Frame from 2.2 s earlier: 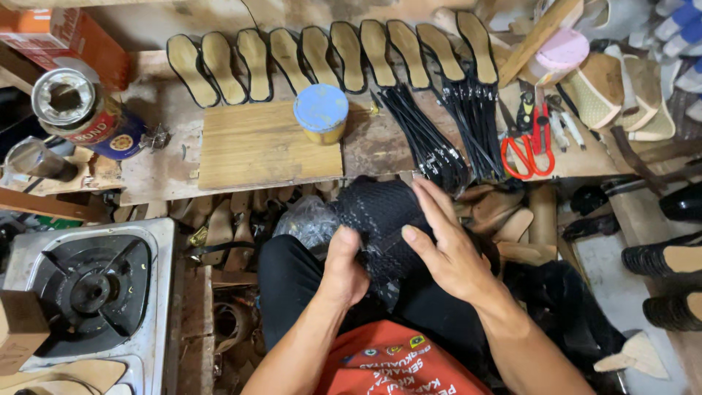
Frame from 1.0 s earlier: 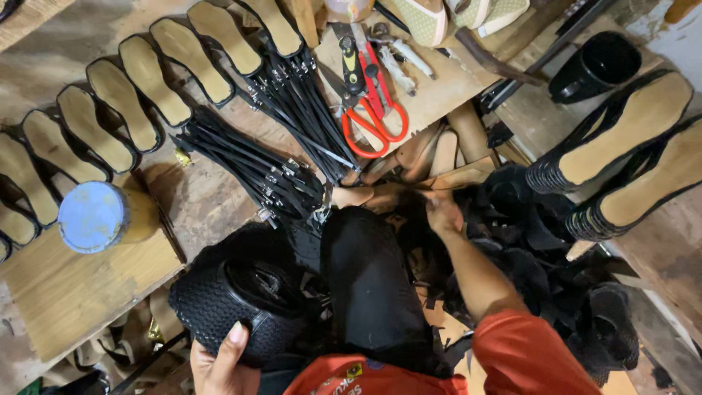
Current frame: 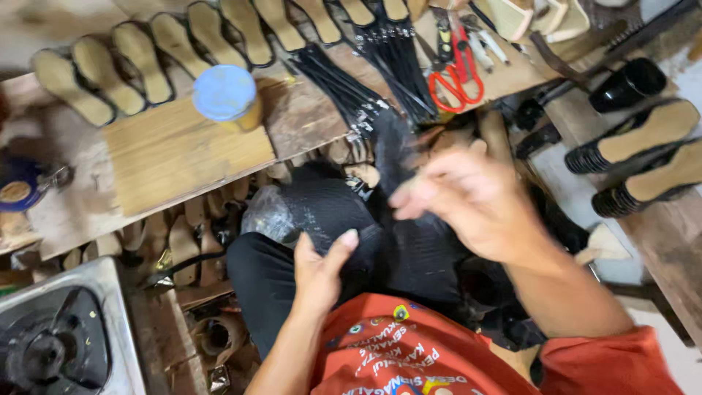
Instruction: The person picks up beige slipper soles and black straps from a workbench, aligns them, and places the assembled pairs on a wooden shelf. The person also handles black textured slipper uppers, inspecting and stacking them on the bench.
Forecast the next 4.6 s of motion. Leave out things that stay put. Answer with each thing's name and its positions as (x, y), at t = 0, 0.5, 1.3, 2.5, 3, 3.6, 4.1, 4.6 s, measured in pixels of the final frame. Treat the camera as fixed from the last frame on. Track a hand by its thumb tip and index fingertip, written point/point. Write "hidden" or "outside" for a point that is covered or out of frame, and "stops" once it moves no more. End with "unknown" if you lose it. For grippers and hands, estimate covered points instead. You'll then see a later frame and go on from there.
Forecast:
stack of black woven slipper uppers: (327, 219) (332, 228) (342, 213) (275, 232) (281, 233) (282, 239) (281, 241) (298, 258)
black woven slipper upper: (393, 159) (342, 220) (354, 217) hidden hidden hidden hidden hidden
left hand: (344, 236)/(335, 218) (313, 224)/(317, 210) (355, 240)/(348, 214) (289, 304)/(287, 246) (289, 306)/(301, 262) (298, 311)/(307, 273) (309, 302)/(312, 264) (276, 282)/(270, 256)
right hand: (431, 186)/(434, 183) (398, 285)/(395, 264) (389, 250)/(388, 206) (366, 291)/(366, 288) (361, 288)/(363, 289) (363, 287)/(361, 288) (357, 294)/(350, 292) (443, 230)/(449, 217)

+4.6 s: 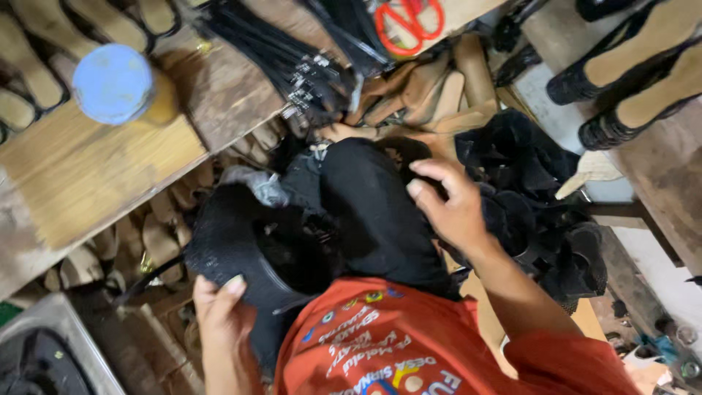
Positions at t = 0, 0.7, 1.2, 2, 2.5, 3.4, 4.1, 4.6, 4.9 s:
stack of black woven slipper uppers: (261, 250) (273, 241) (270, 233) (276, 235) (280, 240) (290, 221) (262, 237) (253, 240) (279, 228)
black woven slipper upper: hidden (401, 156) (416, 132) (411, 114) (412, 173) hidden hidden hidden hidden
black woven slipper upper: hidden hidden hidden hidden hidden (479, 138) (402, 215) (397, 188) (325, 222)
left hand: (240, 281)/(230, 254) (237, 268)/(227, 237) (243, 264)/(236, 235) (254, 269)/(244, 238) (266, 269)/(257, 243) (274, 243)/(268, 219) (244, 254)/(235, 232) (240, 255)/(230, 237) (281, 238)/(275, 222)
right hand: (415, 192)/(420, 176) (379, 183)/(383, 176) (431, 123)/(431, 122) (461, 137)/(466, 134) (417, 198)/(421, 189) (497, 146)/(496, 141) (454, 232)/(466, 189) (432, 222)/(428, 205) (362, 258)/(358, 240)

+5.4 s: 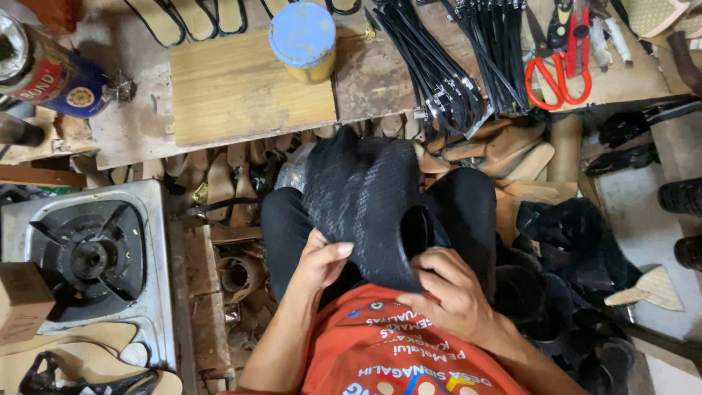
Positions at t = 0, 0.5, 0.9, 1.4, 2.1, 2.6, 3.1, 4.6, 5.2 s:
stack of black woven slipper uppers: (342, 197) (295, 215) (281, 209) (304, 212) (347, 207) (355, 214) (386, 197) (390, 226) (393, 228)
black woven slipper upper: (389, 219) (343, 245) (338, 231) (490, 223) (587, 302) hidden hidden hidden hidden
left hand: (346, 250)/(355, 219) (291, 267)/(299, 202) (280, 264)/(289, 206) (280, 241)/(285, 204) (312, 215)/(324, 191) (348, 223)/(344, 203) (397, 272)/(399, 250) (370, 304)/(377, 288) (376, 311)/(377, 300)
right hand: (399, 302)/(410, 274) (374, 345)/(365, 304) (368, 330)/(369, 278) (535, 263)/(541, 253) (582, 313)/(593, 309) (521, 257)/(525, 245) (392, 269)/(396, 239) (423, 252)/(422, 221) (424, 243)/(420, 215)

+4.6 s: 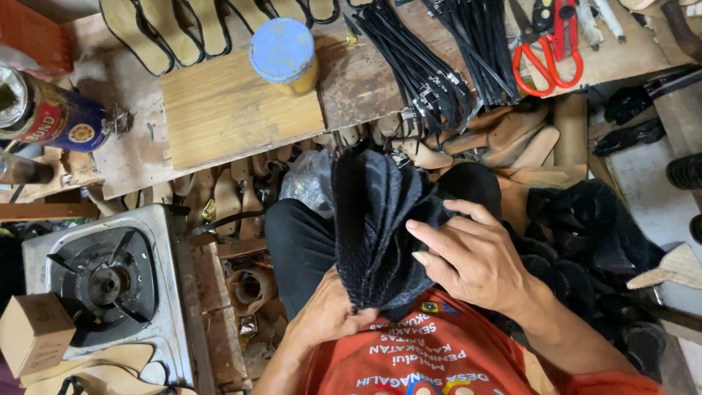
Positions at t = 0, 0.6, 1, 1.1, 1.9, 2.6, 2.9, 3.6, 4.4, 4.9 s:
stack of black woven slipper uppers: (384, 230) (386, 232) (388, 233) (388, 234) (380, 232) (358, 237) (360, 235) (339, 206) (339, 194) (335, 169)
left hand: (373, 311)/(378, 294) (379, 318)/(379, 306) (378, 318)/(377, 305) (375, 313)/(373, 304) (367, 308)/(373, 303) (351, 310)/(355, 270) (353, 309)/(361, 289) (333, 272)/(342, 264) (325, 274)/(319, 263) (329, 268)/(311, 261)
right hand: (418, 255)/(412, 224) (417, 246)/(410, 218) (421, 243)/(420, 229) (422, 243)/(422, 231) (437, 205)/(441, 186) (437, 254)/(438, 247) (434, 234)/(440, 225) (438, 232)/(433, 233) (430, 225)/(401, 147) (410, 204)/(390, 146)

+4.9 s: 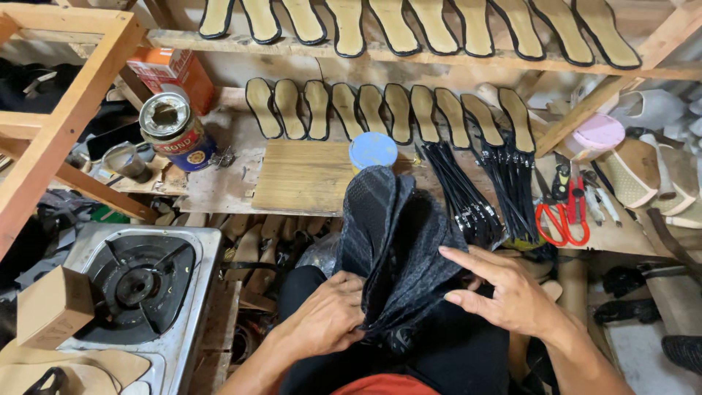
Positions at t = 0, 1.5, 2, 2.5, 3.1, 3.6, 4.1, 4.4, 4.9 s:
stack of black woven slipper uppers: (395, 255) (442, 310) (562, 332) (506, 283) (500, 287) (507, 283) stops
left hand: (358, 340)/(346, 327) (424, 308)/(430, 299) (358, 195)/(352, 188) (354, 196)/(351, 190) (351, 196)/(350, 191) (355, 198)/(353, 189) (357, 196)/(351, 182) stops
right hand: (451, 301)/(445, 250) (474, 339)/(472, 314) (559, 331)/(572, 325) (481, 285)/(509, 263) (487, 298)/(500, 293) (508, 372)/(509, 370) (433, 310)/(435, 290) (424, 301)/(425, 286) (401, 281)/(407, 282)

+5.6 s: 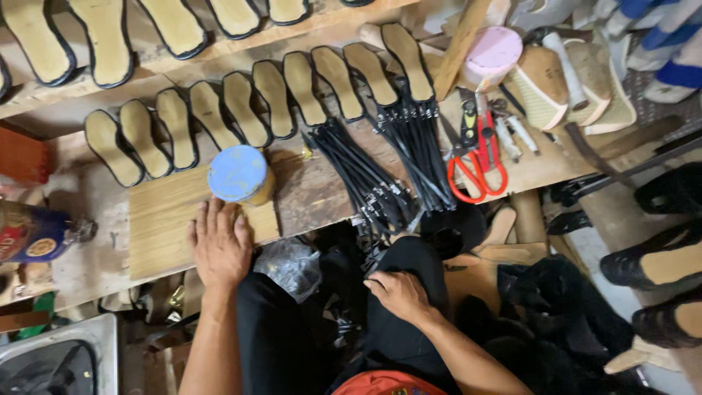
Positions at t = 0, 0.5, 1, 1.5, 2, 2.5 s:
left hand: (240, 218)/(230, 200) (232, 204)/(217, 193) (235, 201)/(225, 192) (231, 211)/(219, 200) (246, 202)/(237, 189) unknown
right hand: (368, 282)/(372, 280) (390, 276)/(391, 272) (365, 273)/(368, 268) (382, 272)/(383, 267) (510, 362)/(515, 366) (491, 380)/(505, 381)

